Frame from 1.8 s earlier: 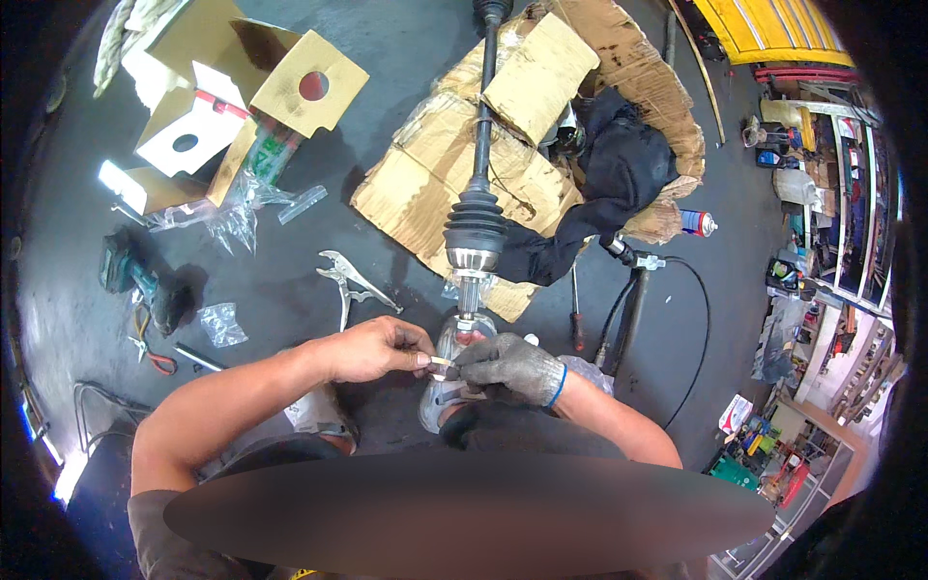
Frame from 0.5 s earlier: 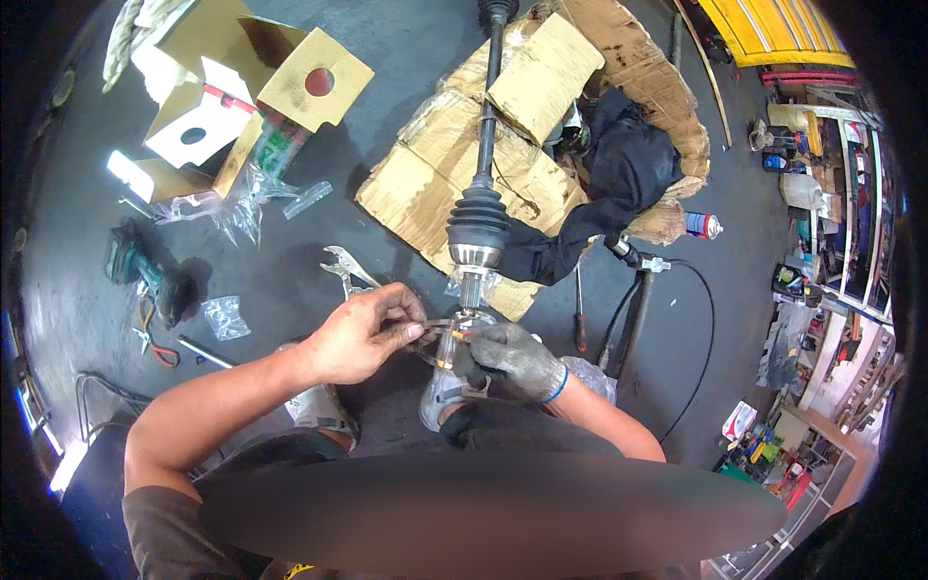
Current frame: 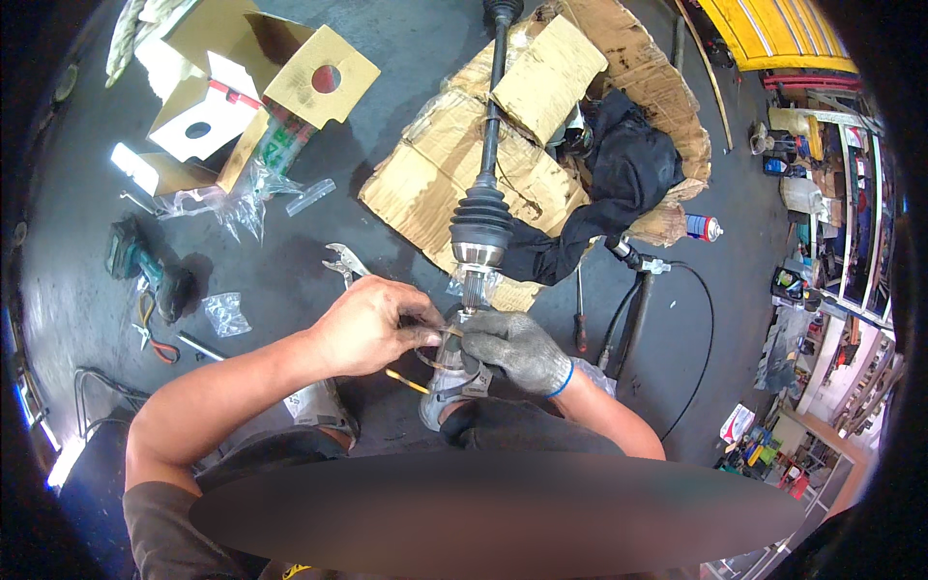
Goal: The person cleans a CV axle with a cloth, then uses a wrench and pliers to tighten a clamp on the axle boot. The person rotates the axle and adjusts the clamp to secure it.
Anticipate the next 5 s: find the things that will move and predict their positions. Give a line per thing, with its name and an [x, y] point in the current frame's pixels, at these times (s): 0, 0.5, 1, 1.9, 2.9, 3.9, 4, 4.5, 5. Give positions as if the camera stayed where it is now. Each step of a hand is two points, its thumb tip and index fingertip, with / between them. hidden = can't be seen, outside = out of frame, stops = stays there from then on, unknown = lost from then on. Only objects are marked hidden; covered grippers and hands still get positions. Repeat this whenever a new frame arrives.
metal band clamp: [439, 336] [439, 317] [469, 315] [476, 265] [478, 241] [488, 239] [489, 239] [490, 239] [504, 241]
left hand: [432, 342]/[431, 327] [421, 327]/[412, 314] [443, 323]/[442, 313] [441, 265]/[441, 251] [443, 247]/[441, 233] [495, 248]/[439, 199] [494, 248]/[438, 201] [483, 252]/[428, 219] [469, 250]/[424, 217]
right hand: [462, 342]/[452, 344] [472, 329]/[463, 325] [501, 328]/[500, 312] [513, 265]/[518, 250] [517, 254]/[520, 242] [512, 259]/[513, 246] [512, 259]/[513, 246] [517, 258]/[516, 245] [533, 262]/[532, 250]

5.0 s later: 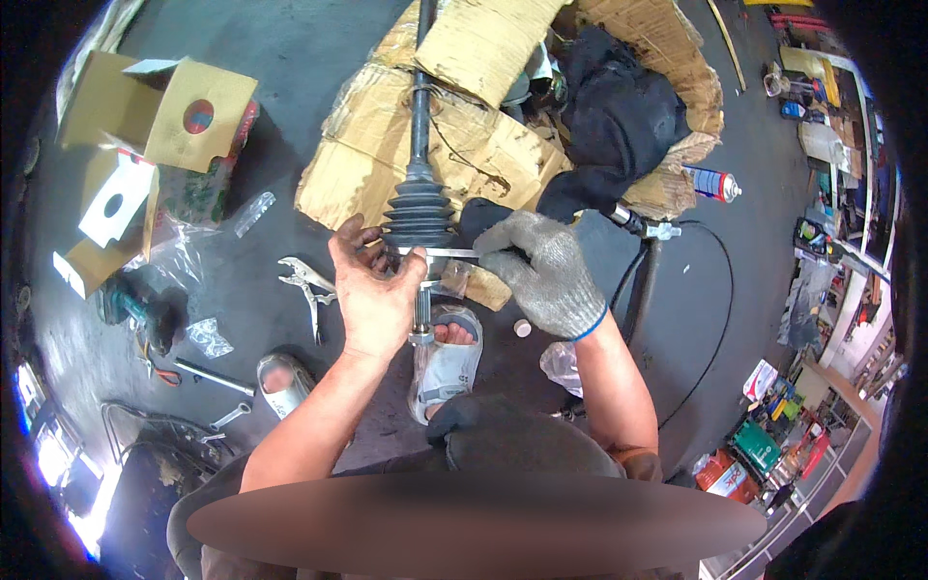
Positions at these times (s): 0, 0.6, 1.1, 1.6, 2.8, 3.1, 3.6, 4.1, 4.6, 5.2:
silver locking pliers: [309, 284] [309, 284] [309, 284] [309, 284] [309, 284] [318, 282] [254, 324] [492, 340] [582, 419] [542, 336]
left hand: [415, 253]/[363, 220] [414, 250]/[358, 220] [411, 247]/[360, 221] [409, 245]/[362, 220] [322, 298]/[288, 286] [328, 318]/[311, 305] [306, 387]/[305, 373] [458, 434]/[454, 421] [541, 481]/[554, 459] [530, 421]/[510, 356]
right hand: [489, 261]/[488, 247] [499, 260]/[497, 251] [521, 252]/[517, 244] [561, 242]/[559, 220] [501, 330]/[505, 322] [461, 400]/[458, 380] [379, 369]/[375, 354] [575, 431]/[578, 411] [587, 496]/[594, 460] [524, 409]/[516, 364]

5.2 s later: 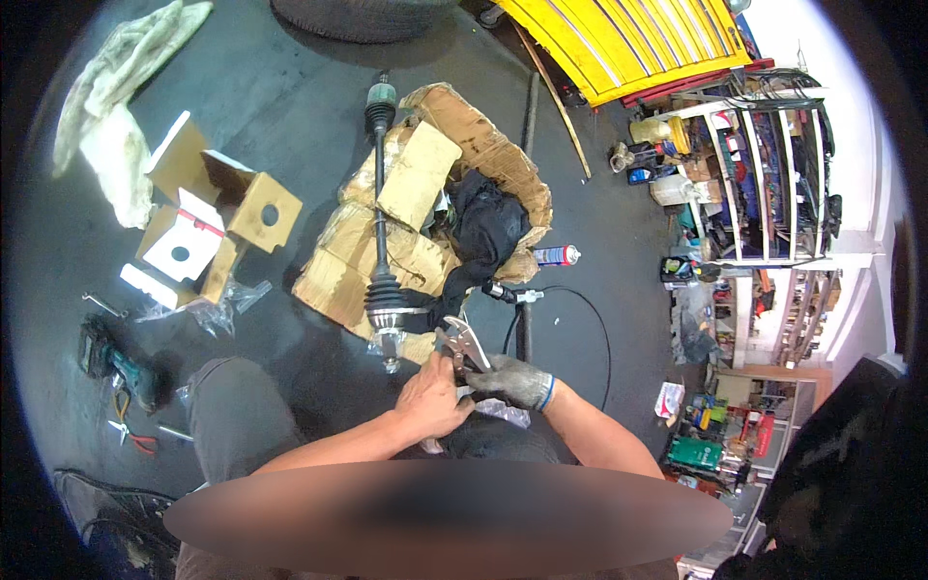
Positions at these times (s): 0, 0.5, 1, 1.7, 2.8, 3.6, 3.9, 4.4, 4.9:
CV axle with black boots: [380, 235] [380, 235] [380, 235] [380, 235] [366, 240] [350, 239] stops
silver locking pliers: [463, 345] [440, 344] [437, 336] [454, 320] [434, 293] [388, 312] stops
left hand: [468, 403]/[446, 369] [458, 360]/[436, 350] [463, 352]/[441, 343] [490, 319]/[456, 313] [374, 346]/[357, 346] [349, 345]/[330, 343] [348, 339]/[310, 301] [345, 340]/[316, 308] [344, 343]/[314, 308]
right hand: [464, 382]/[451, 368] [468, 358]/[464, 345] [483, 307]/[488, 289] [489, 331]/[462, 311] [449, 313]/[421, 297] [403, 324]/[373, 310] [399, 320]/[372, 307] stops

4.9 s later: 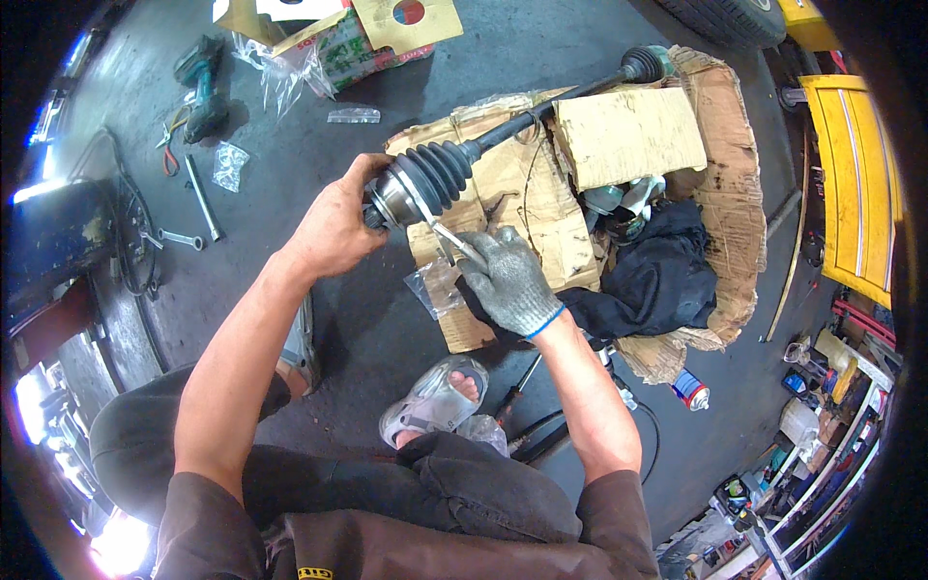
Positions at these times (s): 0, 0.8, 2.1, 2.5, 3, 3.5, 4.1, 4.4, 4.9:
silver locking pliers: [460, 245] [518, 287] [560, 311] [500, 246] [482, 242] [478, 247] [477, 253] [483, 250] [475, 249]
left hand: [381, 232]/[387, 166] [388, 234]/[389, 152] [509, 397]/[493, 381] [436, 263]/[423, 240] [460, 248]/[461, 249] [461, 251]/[454, 250] [458, 261]/[443, 249] [478, 240]/[466, 254] [499, 247]/[469, 231]
right hand: [469, 270]/[466, 235] [499, 302]/[487, 288] [531, 315]/[542, 278] [497, 276]/[499, 252] [493, 258]/[485, 239] [487, 266]/[478, 245] [478, 269]/[481, 254] [484, 268]/[485, 251] [492, 279]/[491, 262]

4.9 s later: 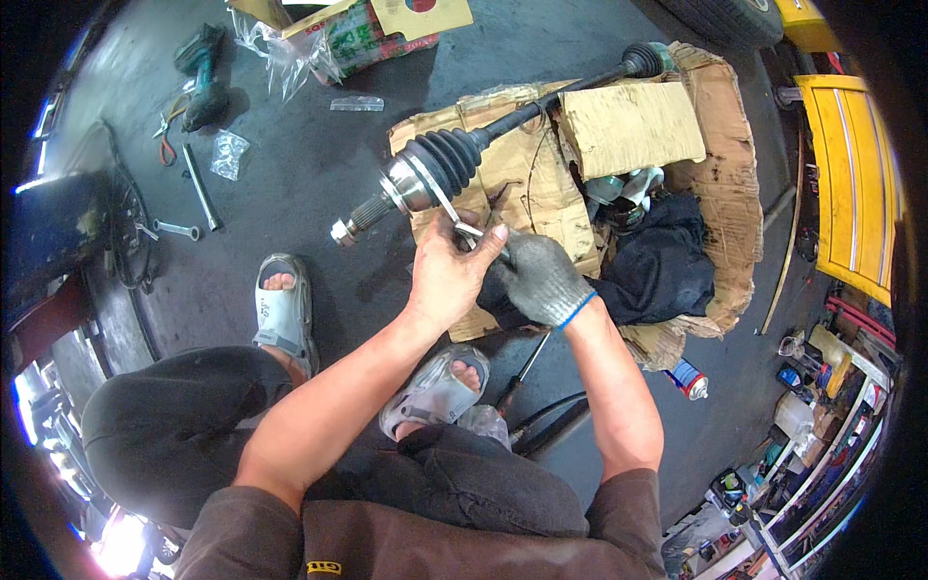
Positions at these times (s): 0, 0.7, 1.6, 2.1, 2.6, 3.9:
silver locking pliers: [480, 236] [553, 267] [482, 235] [483, 244] [482, 245] [489, 260]
left hand: [505, 233]/[473, 218] [530, 349]/[524, 351] [468, 249]/[465, 247] [468, 248]/[470, 256] [468, 250]/[466, 256] [497, 252]/[476, 250]
right hand: [496, 266]/[494, 249] [530, 270]/[528, 257] [496, 251]/[488, 232] [493, 265]/[485, 245] [489, 264]/[483, 239] [488, 294]/[501, 285]

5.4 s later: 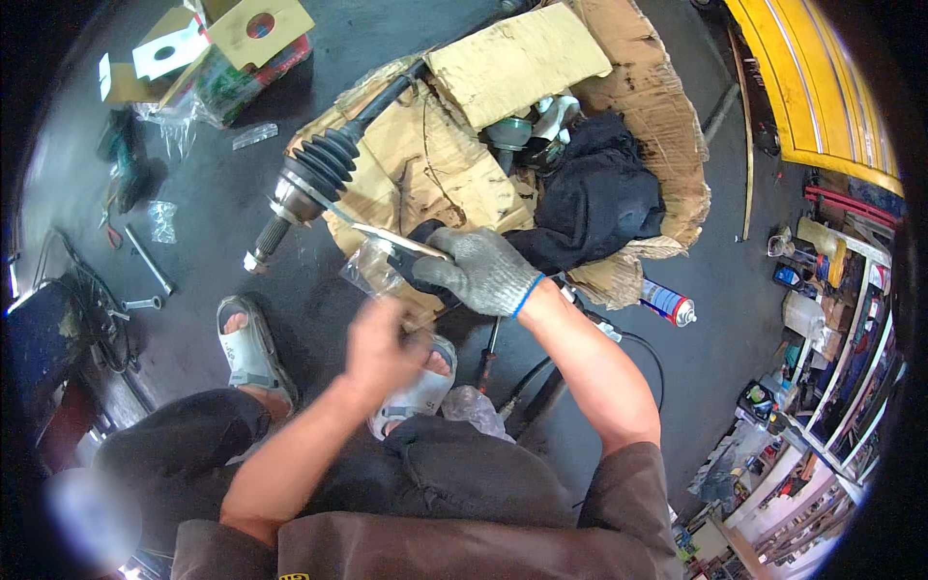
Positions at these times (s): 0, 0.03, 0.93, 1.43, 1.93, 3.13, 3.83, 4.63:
red-handled screwdriver: [489, 355] [489, 355] [344, 383] [379, 309] [387, 296] [378, 284] [376, 281] [374, 270]
left hand: [422, 331]/[411, 307] [449, 347]/[435, 322] [378, 424]/[346, 404] [396, 330]/[406, 322] [411, 321]/[418, 309] [391, 303]/[402, 293] [388, 298]/[403, 290] [391, 286]/[411, 287]
right hand: [413, 273]/[436, 255] [417, 272]/[432, 255] [427, 267]/[436, 270] [426, 269]/[450, 272] [432, 260]/[456, 255] [419, 267]/[444, 263] [422, 266]/[443, 262] [428, 281]/[445, 274]

